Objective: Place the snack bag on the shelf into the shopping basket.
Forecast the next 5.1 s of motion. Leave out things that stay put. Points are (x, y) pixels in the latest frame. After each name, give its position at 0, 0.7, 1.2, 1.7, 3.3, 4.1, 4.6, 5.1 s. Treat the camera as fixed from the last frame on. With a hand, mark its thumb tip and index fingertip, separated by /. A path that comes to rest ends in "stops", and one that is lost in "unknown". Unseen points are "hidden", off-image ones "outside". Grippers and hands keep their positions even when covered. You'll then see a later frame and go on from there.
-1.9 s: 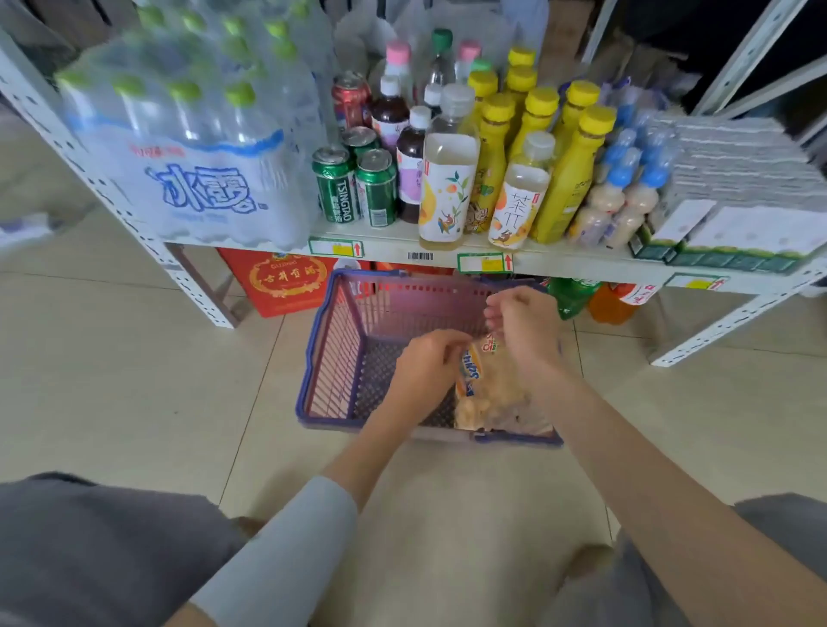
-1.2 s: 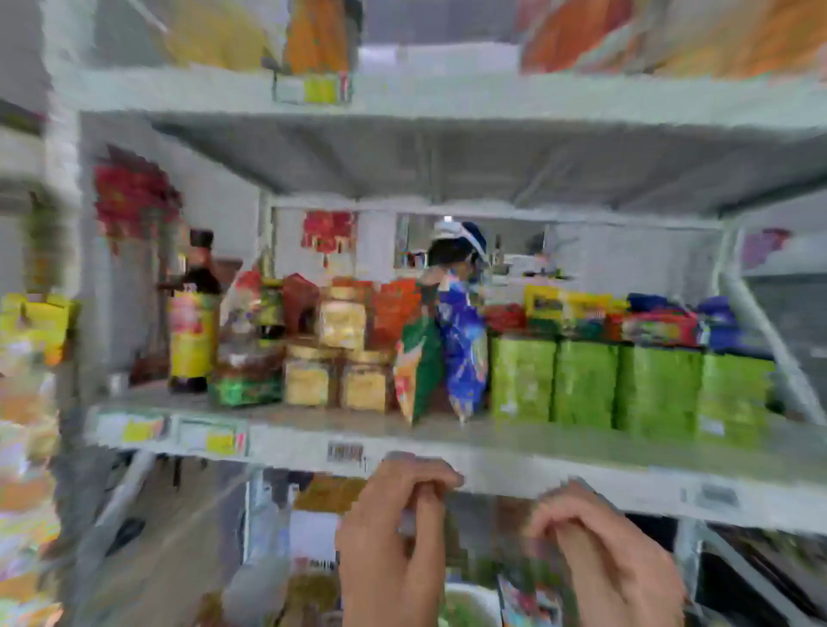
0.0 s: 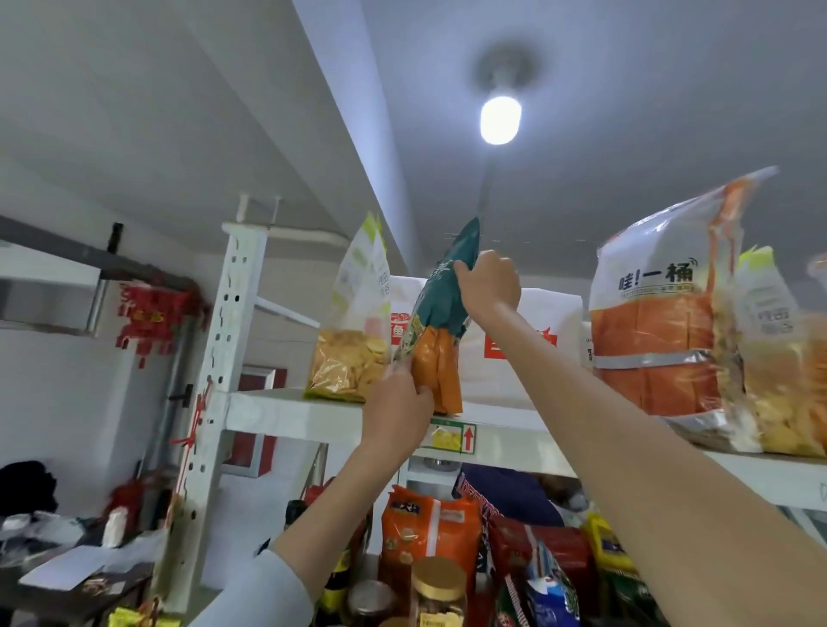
teal and orange potting soil bag: (437, 323) (492, 280) (533, 325) (532, 353) (568, 523) outside outside outside
left hand: (417, 385)/(413, 350) (481, 391)/(418, 368) (523, 440)/(492, 415) (519, 482)/(493, 440) outside/(394, 587) outside outside outside
right hand: (460, 254)/(470, 268) (573, 182)/(555, 211) (643, 221)/(616, 245) (641, 241)/(613, 263) (608, 389)/(578, 400) outside outside outside

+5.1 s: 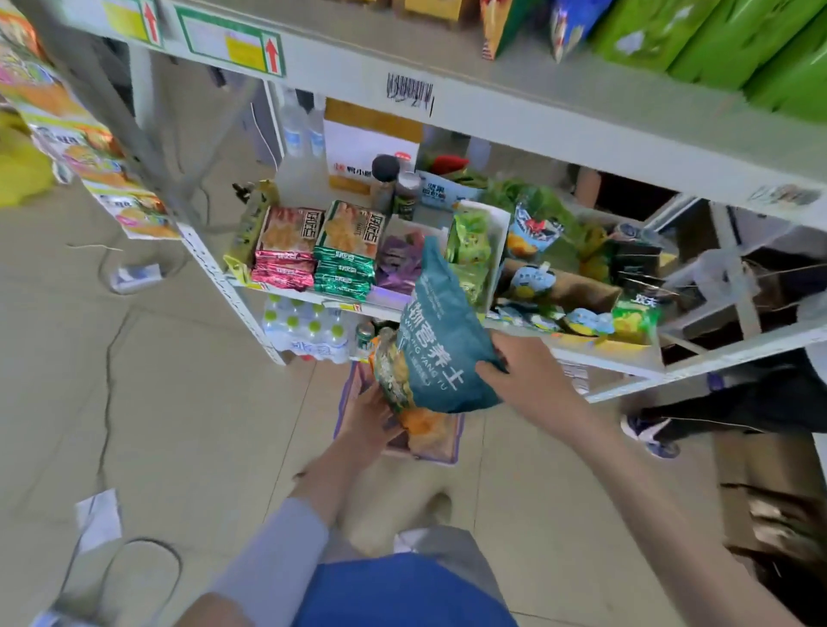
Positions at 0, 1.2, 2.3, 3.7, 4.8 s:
teal and orange potting soil bag: (433, 349) (407, 418) (402, 455) hidden hidden
left hand: (405, 403)/(410, 391) (386, 402)/(397, 414) (401, 401)/(409, 405) unknown
right hand: (482, 365)/(490, 371) (413, 433)/(418, 438) (425, 397)/(432, 412) unknown

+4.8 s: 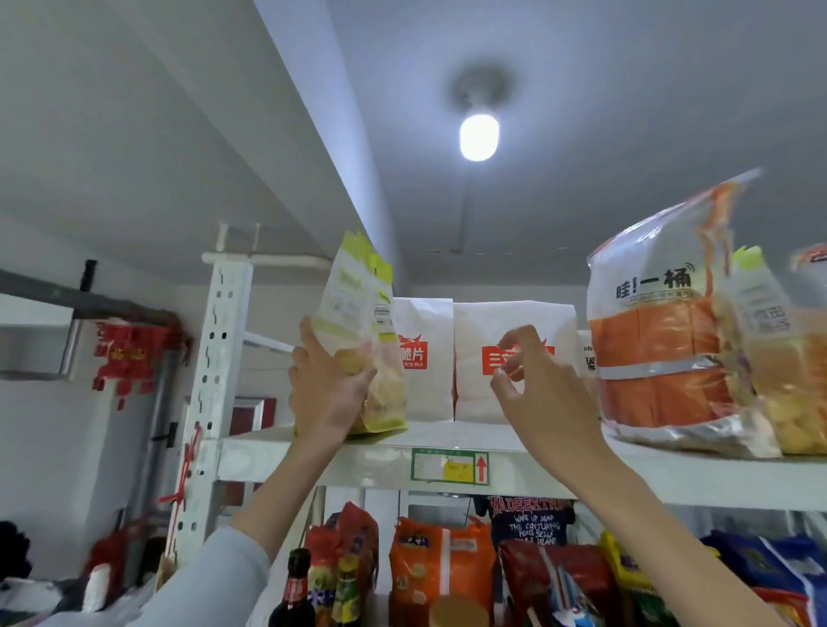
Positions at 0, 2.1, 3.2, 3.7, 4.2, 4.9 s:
white and lime-green bag of chips: (359, 336) hidden outside outside outside outside

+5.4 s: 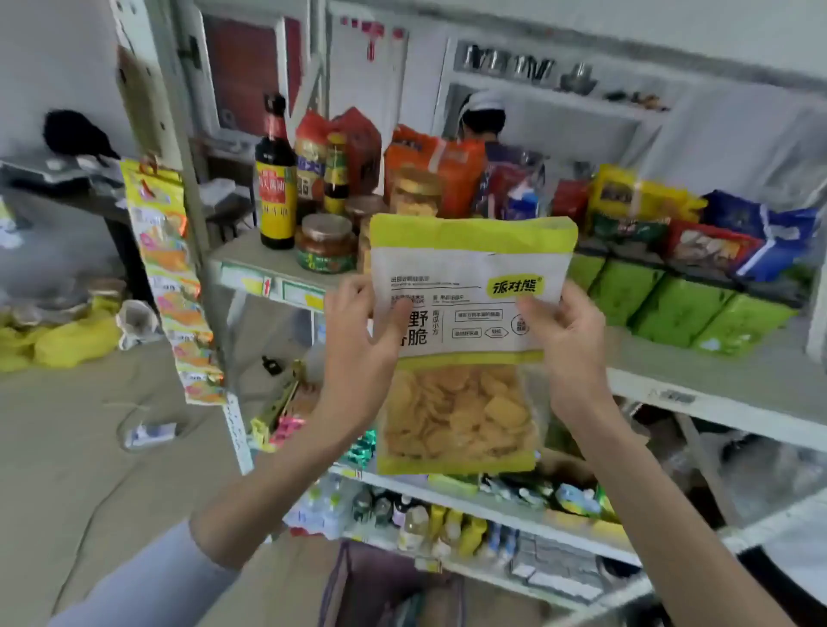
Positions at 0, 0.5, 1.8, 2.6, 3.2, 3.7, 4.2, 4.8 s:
white and lime-green bag of chips: (463, 346) (387, 543) (372, 589) (383, 564) (367, 579) stops
left hand: (410, 294)/(416, 289) (352, 536)/(345, 552) outside (351, 612)/(343, 626) outside outside outside outside
right hand: (522, 299)/(519, 279) (415, 536)/(419, 540) outside (400, 573)/(395, 566) (391, 607)/(393, 603) outside outside outside

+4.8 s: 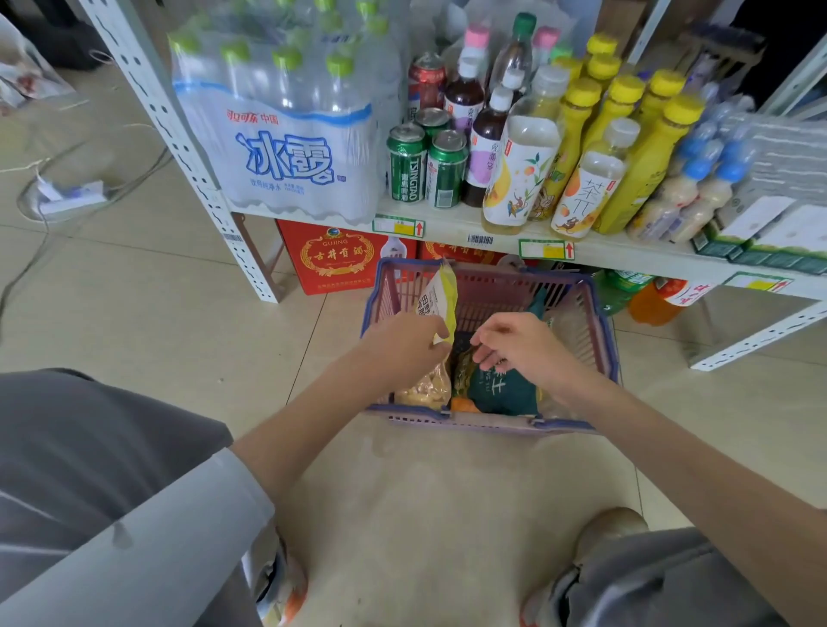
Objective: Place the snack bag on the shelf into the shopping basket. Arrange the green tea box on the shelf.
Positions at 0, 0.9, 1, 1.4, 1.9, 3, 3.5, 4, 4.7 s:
left hand: (450, 340)/(447, 335) (456, 275)/(463, 279) unknown
right hand: (485, 332)/(475, 346) (464, 288)/(463, 297) unknown

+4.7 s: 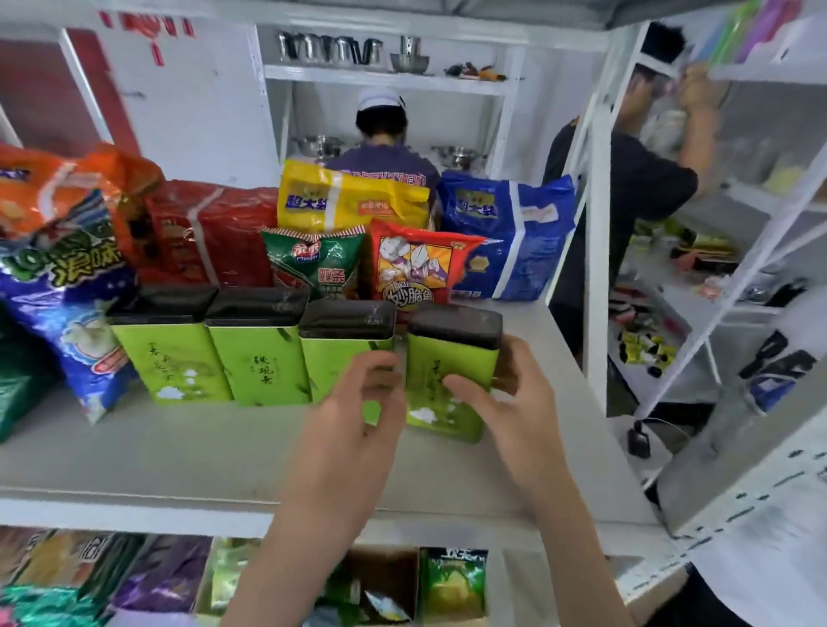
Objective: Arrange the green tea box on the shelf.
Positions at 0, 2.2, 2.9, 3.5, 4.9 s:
green tea tin with white flower print: (451, 372) (474, 384) (444, 373) (459, 362) (476, 355)
green tea tin with black calligraphy: (344, 349) (344, 349) (344, 349) (354, 368) (401, 409)
left hand: (394, 393)/(403, 364) (462, 449)/(418, 380) (354, 318)/(362, 305) (396, 379)/(359, 306) (351, 389)/(381, 386)
right hand: (448, 382)/(478, 341) (523, 355)/(489, 337) (466, 384)/(484, 333) (455, 381)/(501, 332) (450, 418)/(478, 432)

